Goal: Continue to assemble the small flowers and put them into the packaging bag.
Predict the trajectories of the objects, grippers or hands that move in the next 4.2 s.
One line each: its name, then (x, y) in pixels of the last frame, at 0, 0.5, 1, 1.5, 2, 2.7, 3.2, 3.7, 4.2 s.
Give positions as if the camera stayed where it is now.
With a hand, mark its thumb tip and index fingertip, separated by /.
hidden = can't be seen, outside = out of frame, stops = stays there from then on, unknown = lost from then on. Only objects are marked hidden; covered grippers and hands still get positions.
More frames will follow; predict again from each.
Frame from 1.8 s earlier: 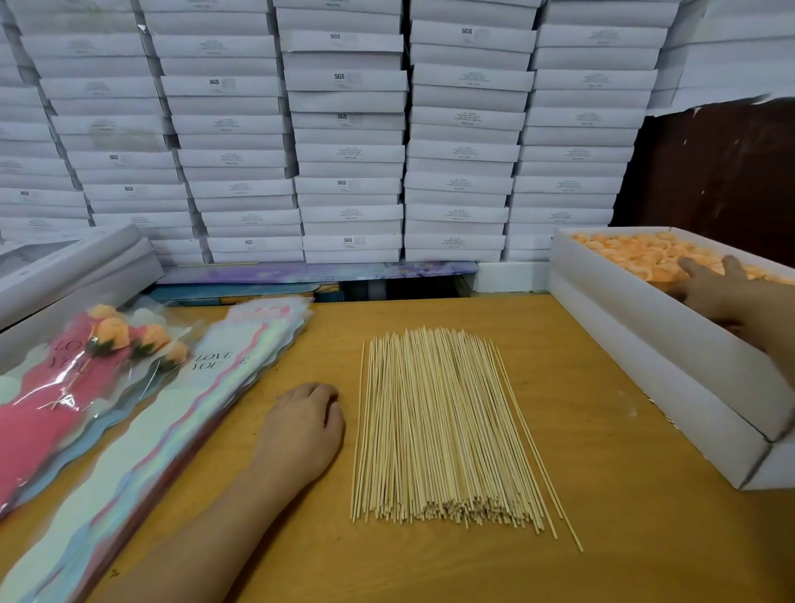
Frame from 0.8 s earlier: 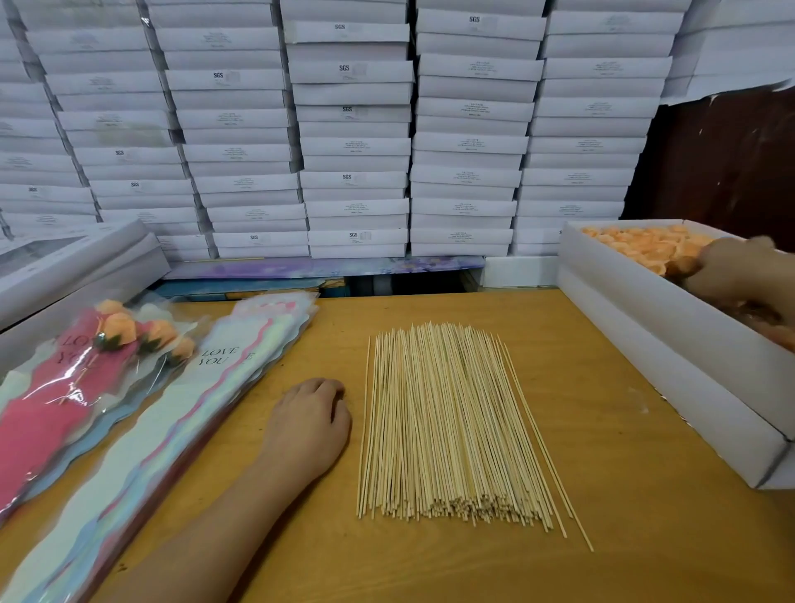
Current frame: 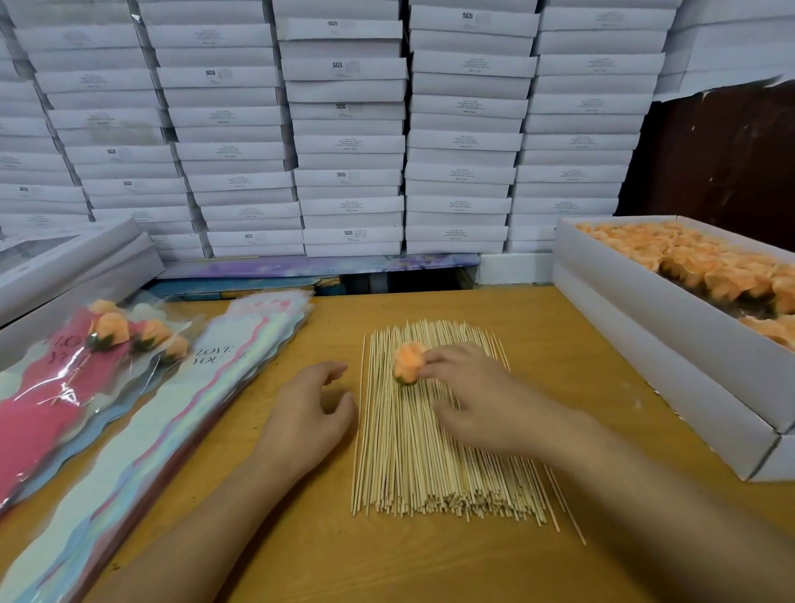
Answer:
orange artificial rose head: (409, 363) (371, 390) (360, 375) (335, 366) (328, 368) (333, 369) (332, 370) stops
thin bamboo stick: hidden hidden hidden hidden hidden (522, 421) (521, 418) (505, 386) (485, 380)
left hand: (352, 392)/(348, 360) (378, 415)/(373, 366) (373, 396)/(358, 353) (340, 375)/(340, 361) (334, 375)/(330, 358) (346, 385)/(332, 358) (346, 384)/(330, 356) (342, 381)/(345, 370) (340, 381)/(348, 373)
right hand: (428, 399)/(402, 359) (387, 434)/(373, 389) (428, 377)/(411, 348) (515, 390)/(528, 398) (505, 401)/(513, 408) (513, 406)/(530, 403) (507, 404)/(516, 402) (504, 399)/(514, 408) (489, 396)/(478, 387)

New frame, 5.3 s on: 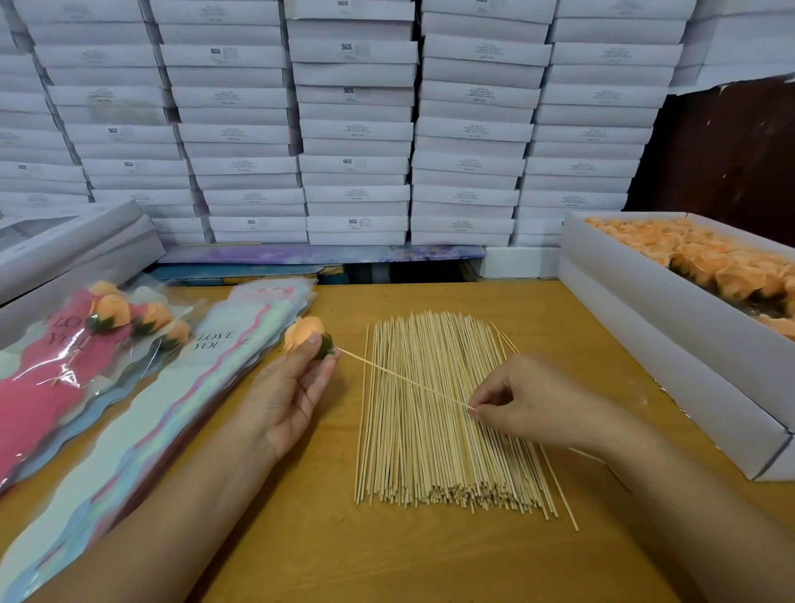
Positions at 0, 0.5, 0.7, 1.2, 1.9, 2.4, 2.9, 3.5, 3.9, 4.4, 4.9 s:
orange artificial rose head: (308, 337) (305, 336) (306, 336) (306, 336) (304, 337) (298, 334) (302, 337) (304, 336) (311, 330) (402, 254) (420, 231)
thin bamboo stick: (457, 402) (456, 405) (456, 406) (453, 403) (455, 392) (450, 390) (453, 389) (451, 395) (450, 430) (475, 405) (480, 386)
pale green LOVE YOU flower sleeve: (147, 410) (147, 410) (147, 410) (147, 410) (147, 410) (147, 410) (147, 410) (147, 410) (147, 410) (147, 410) (174, 405)
left hand: (320, 342)/(330, 343) (320, 340)/(329, 341) (320, 341)/(330, 342) (319, 340)/(328, 340) (318, 343)/(327, 339) (314, 337)/(321, 337) (316, 342)/(325, 339) (315, 340)/(325, 338) (323, 335)/(332, 335) (234, 332)/(242, 328) (197, 367)/(178, 378)
right hand: (466, 408)/(464, 421) (465, 411)/(461, 418) (465, 412)/(460, 418) (457, 406)/(452, 412) (453, 390)/(458, 402) (448, 391)/(455, 399) (454, 387)/(458, 398) (454, 388)/(461, 409) (439, 429)/(436, 439) (463, 405)/(455, 400) (471, 386)/(462, 382)

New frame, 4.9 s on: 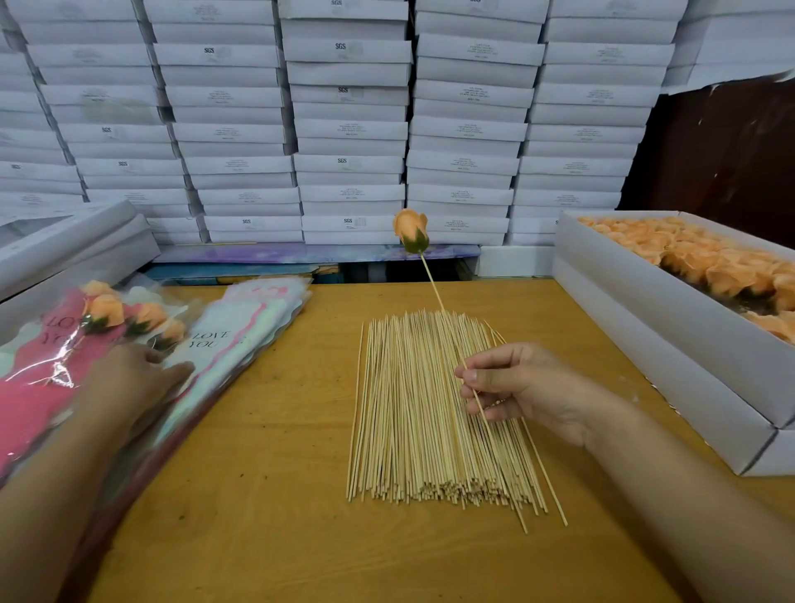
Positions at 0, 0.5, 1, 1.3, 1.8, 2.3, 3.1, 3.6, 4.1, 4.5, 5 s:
orange artificial rose head: (411, 230) (409, 232) (407, 236) (407, 237) (407, 238) (410, 242) (467, 217) (440, 222) (458, 222) (450, 224) (447, 221)
thin bamboo stick: (471, 383) (471, 383) (470, 383) (470, 384) (470, 384) (474, 389) (473, 373) (456, 383) stops
pale green LOVE YOU flower sleeve: (168, 404) (161, 399) (154, 397) (181, 361) (190, 367) (265, 409) (404, 447) (397, 464) (400, 470) (402, 476) (395, 473)
left hand: (191, 366)/(172, 378) (173, 367)/(156, 363) (164, 356)/(155, 374) (152, 354)/(150, 372) (159, 355)/(160, 381) (278, 338)/(282, 348) (393, 414)/(391, 403) (410, 384)/(411, 392) (420, 401)/(428, 395) (415, 407)/(424, 409) (407, 406)/(410, 405)
right hand: (462, 383)/(453, 380) (461, 382)/(452, 378) (459, 382)/(451, 380) (458, 381)/(450, 378) (460, 381)/(451, 379) (461, 378)/(450, 372) (467, 359)/(456, 354) (444, 371)/(437, 365) stops

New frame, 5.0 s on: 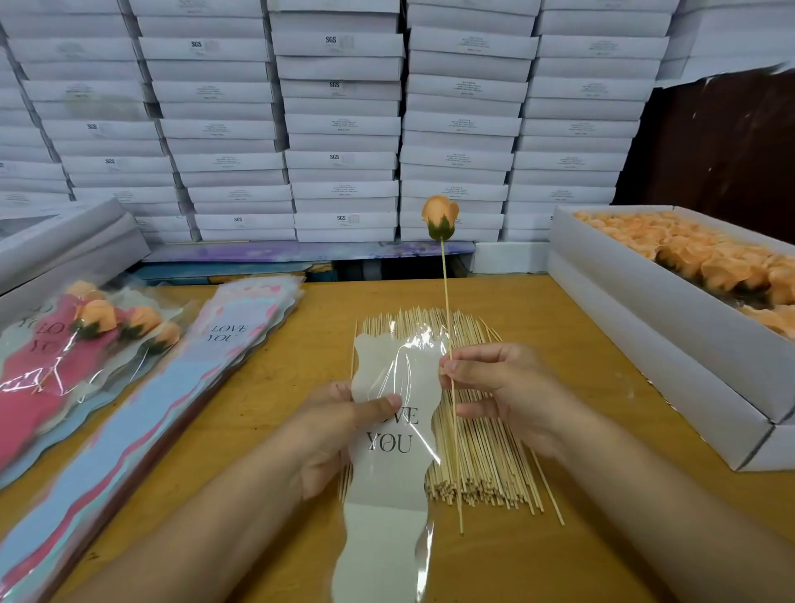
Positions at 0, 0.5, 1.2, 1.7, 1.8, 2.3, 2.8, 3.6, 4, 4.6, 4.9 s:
orange artificial rose head: (440, 216) (447, 214) (467, 154) (488, 118) (481, 128) (442, 162) (424, 179) (447, 200) (450, 206) (438, 238) (446, 245)
thin bamboo stick: (452, 380) (455, 378) (466, 291) (464, 249) (460, 256) (426, 301) (415, 324) (424, 340) (418, 347) (408, 385) (412, 389)
left hand: (401, 406)/(404, 405) (410, 415)/(407, 401) (407, 425)/(405, 407) (411, 433)/(406, 415) (411, 433)/(405, 414) (409, 421)/(406, 410) (407, 417)/(407, 406) (415, 424)/(412, 410) stops
right hand: (442, 368)/(435, 363) (444, 364)/(440, 356) (458, 268)/(458, 269) (462, 231)/(462, 231) (456, 240)/(457, 240) (420, 285)/(420, 285) (404, 317)/(403, 315) (423, 269)/(423, 272) (426, 271)/(426, 273) (410, 312)/(409, 315) (427, 274)/(429, 278)

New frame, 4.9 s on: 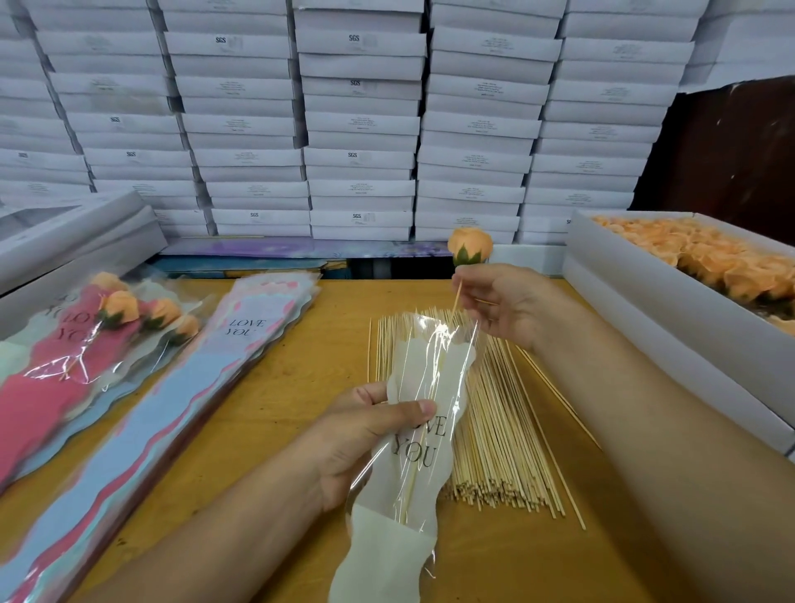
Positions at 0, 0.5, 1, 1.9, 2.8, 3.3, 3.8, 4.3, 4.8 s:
orange artificial rose head: (470, 246) (455, 276) (454, 288) (435, 338) (424, 365) (418, 368) (414, 376) (404, 360) (409, 354)
thin bamboo stick: (432, 389) (422, 418) (420, 430) (407, 473) (407, 487) (401, 489) (395, 495) (410, 477) (421, 468)
left hand: (439, 419)/(435, 401) (432, 413)/(434, 400) (433, 412)/(432, 402) (429, 411)/(426, 403) (421, 408)/(424, 396) (418, 394)/(427, 391) (427, 394)/(408, 384) (410, 365)/(400, 370) (413, 366)/(413, 366)
right hand: (450, 275)/(451, 279) (436, 312)/(438, 311) (439, 299)/(447, 311) (431, 306)/(417, 318) (424, 312)/(419, 320) (416, 333)/(411, 326) (409, 338)/(402, 326) (412, 350)/(434, 340) (403, 415)/(400, 402)

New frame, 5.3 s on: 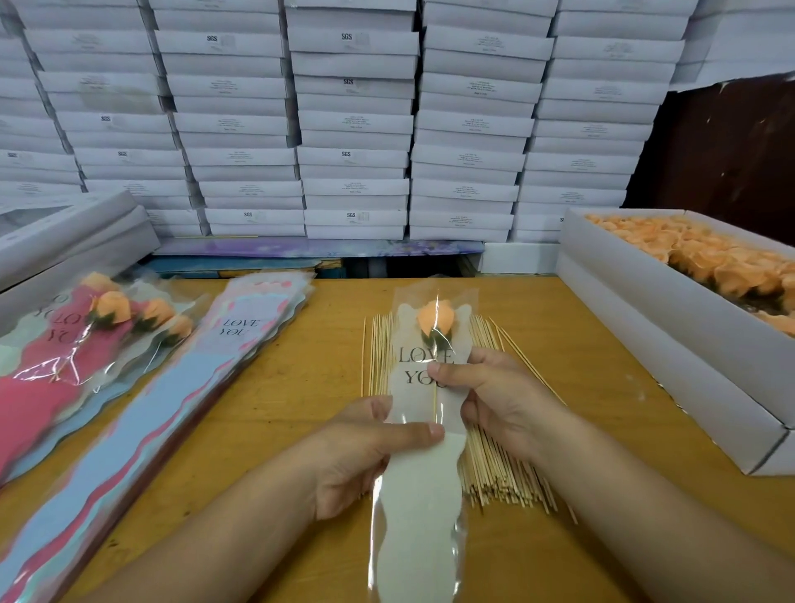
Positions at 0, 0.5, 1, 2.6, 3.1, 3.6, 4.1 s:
orange artificial rose head: (436, 321) (454, 318) (466, 309) hidden hidden (191, 301) (191, 301)
thin bamboo stick: (435, 420) (446, 416) (453, 400) hidden hidden hidden hidden
pale green LOVE YOU flower sleeve: (424, 448) (435, 445) (440, 434) hidden hidden (103, 366) (103, 366)
left hand: (442, 439)/(441, 420) (455, 481)/(464, 452) (454, 481)/(462, 454) unknown
right hand: (424, 372)/(422, 362) (441, 353)/(439, 345) (452, 345)/(453, 339) (474, 329)/(460, 324) (479, 328)/(463, 323) stops

